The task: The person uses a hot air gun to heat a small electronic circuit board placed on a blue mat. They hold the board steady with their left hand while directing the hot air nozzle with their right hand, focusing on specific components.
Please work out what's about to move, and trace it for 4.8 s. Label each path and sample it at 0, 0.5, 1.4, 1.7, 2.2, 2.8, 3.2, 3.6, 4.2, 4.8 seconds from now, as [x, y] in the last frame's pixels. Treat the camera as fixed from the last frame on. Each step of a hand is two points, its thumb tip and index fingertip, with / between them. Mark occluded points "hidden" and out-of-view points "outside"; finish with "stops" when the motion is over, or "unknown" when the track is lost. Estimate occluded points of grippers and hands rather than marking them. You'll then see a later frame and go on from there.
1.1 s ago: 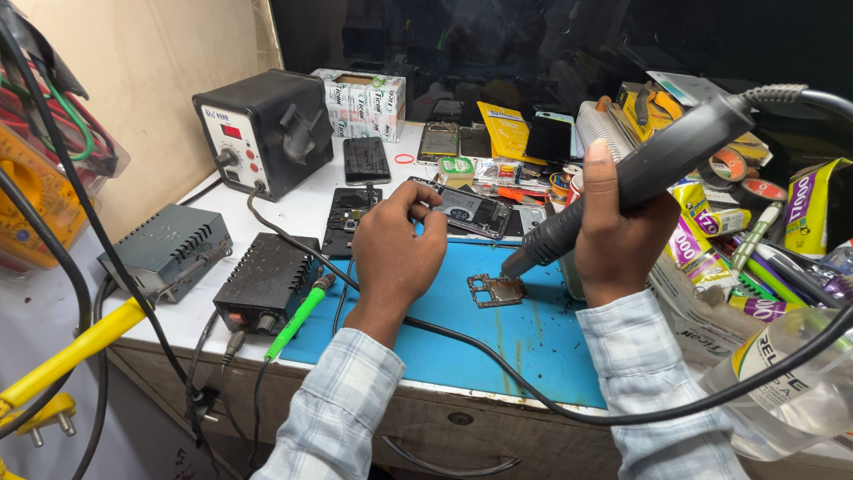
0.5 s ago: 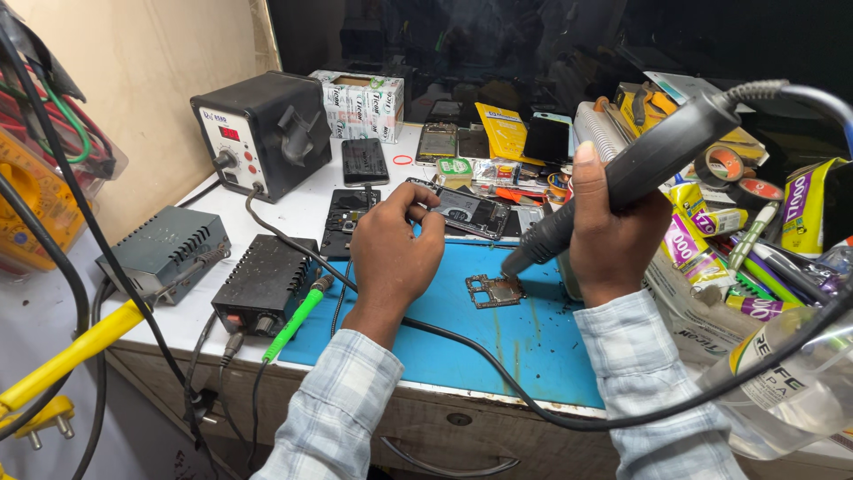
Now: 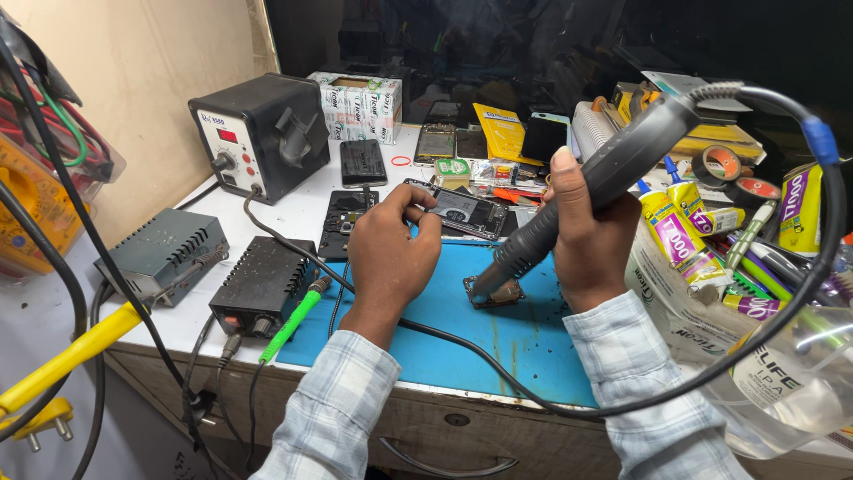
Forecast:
black hot air gun: [596, 184] [606, 181] [633, 175] [618, 179] [631, 175] [595, 182] [600, 184] [615, 179] [619, 182] [644, 184]
right hand: [562, 159]/[550, 186] [561, 162]/[556, 194] [594, 149]/[589, 165] [586, 151]/[578, 174] [590, 148]/[585, 169] [555, 160]/[549, 179] [570, 156]/[560, 178] [573, 158]/[566, 168] [591, 154]/[577, 170] [609, 153]/[599, 174]

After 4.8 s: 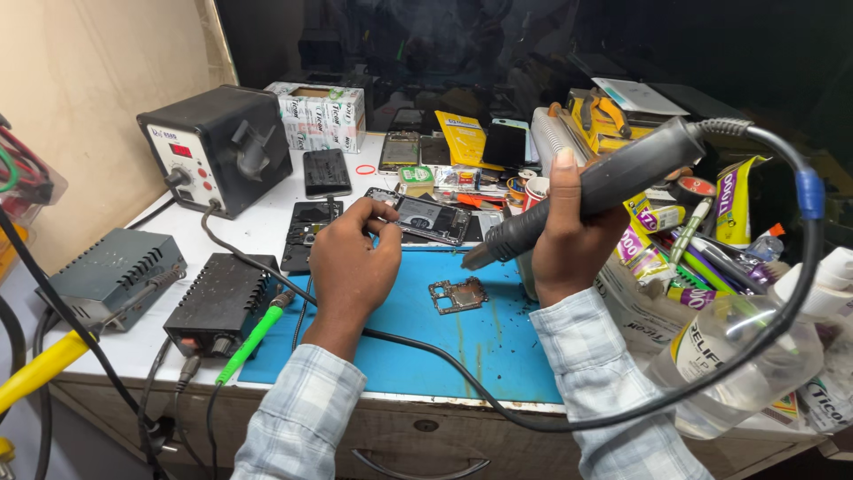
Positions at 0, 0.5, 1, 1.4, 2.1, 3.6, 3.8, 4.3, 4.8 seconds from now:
black hot air gun: [592, 188] [583, 188] [584, 192] [582, 192] [581, 191] [585, 183] [574, 187] [559, 195] [586, 184]
left hand: [389, 230]/[393, 219] [390, 228]/[393, 218] [391, 227]/[393, 219] [409, 240]/[409, 228] [409, 241]/[409, 230] [400, 228]/[401, 227] stops
right hand: [557, 160]/[551, 180] [566, 158]/[558, 182] [563, 162]/[550, 185] [567, 160]/[552, 185] [560, 163]/[552, 183] [543, 161]/[539, 189] [539, 162]/[532, 188] [530, 168]/[523, 194] [552, 161]/[549, 173]

